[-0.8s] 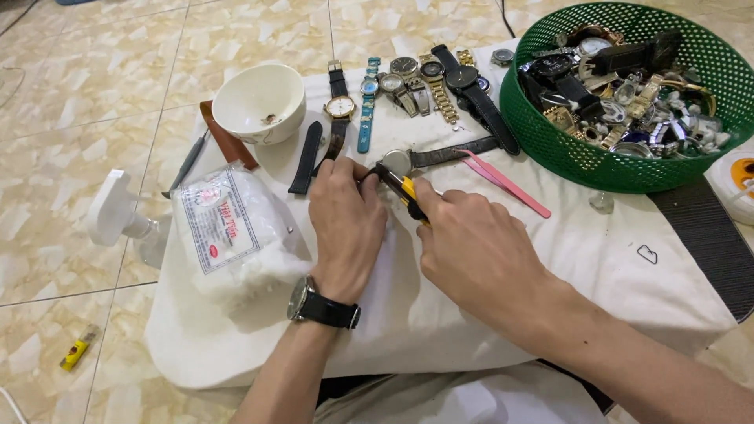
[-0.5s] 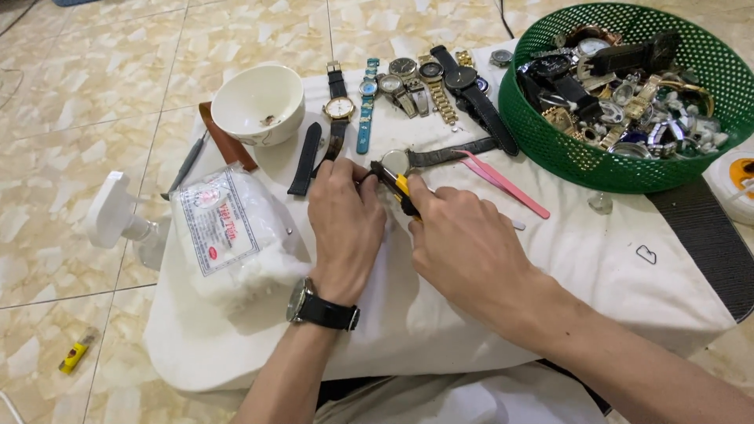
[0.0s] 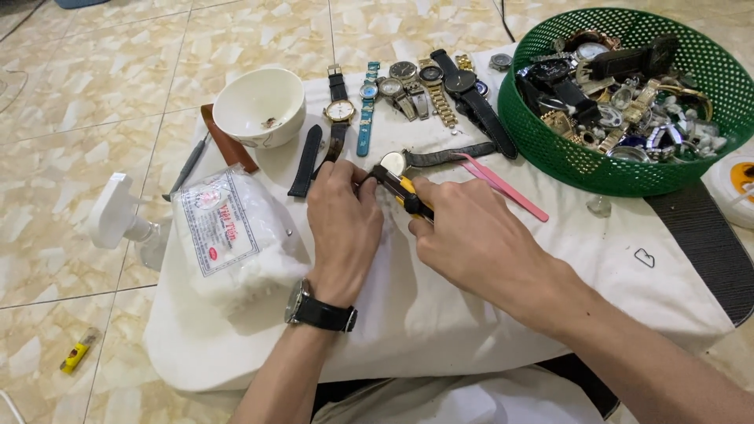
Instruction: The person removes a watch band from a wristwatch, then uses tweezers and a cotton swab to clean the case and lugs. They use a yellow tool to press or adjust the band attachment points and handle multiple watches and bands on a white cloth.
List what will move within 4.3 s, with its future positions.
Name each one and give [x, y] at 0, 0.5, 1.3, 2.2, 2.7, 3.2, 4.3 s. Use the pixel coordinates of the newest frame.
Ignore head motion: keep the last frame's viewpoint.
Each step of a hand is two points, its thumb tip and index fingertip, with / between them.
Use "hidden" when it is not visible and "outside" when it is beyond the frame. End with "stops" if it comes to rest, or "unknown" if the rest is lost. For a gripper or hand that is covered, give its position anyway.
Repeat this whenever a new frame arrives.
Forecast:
yellow and black utility knife: [408, 194] [415, 195] [486, 135] stops
round wristwatch with dark leather strap: [394, 164] [393, 164] [390, 169] [396, 160] [397, 160] [418, 148] [409, 151]
dark brown watch band piece: [359, 184] [358, 180] [357, 182] [359, 178] [359, 172] [361, 165] hidden
left hand: [367, 181]/[365, 182] [362, 179]/[362, 178] [364, 183]/[365, 182] [369, 171]/[371, 176] [369, 168]/[372, 168] [368, 164]/[369, 164] [410, 150]/[403, 144]
right hand: [420, 216]/[417, 207] [419, 225]/[410, 191] [383, 145]/[371, 132] [379, 156]/[375, 162] [378, 158]/[373, 162] [389, 191]/[390, 157] [404, 100]/[396, 150]

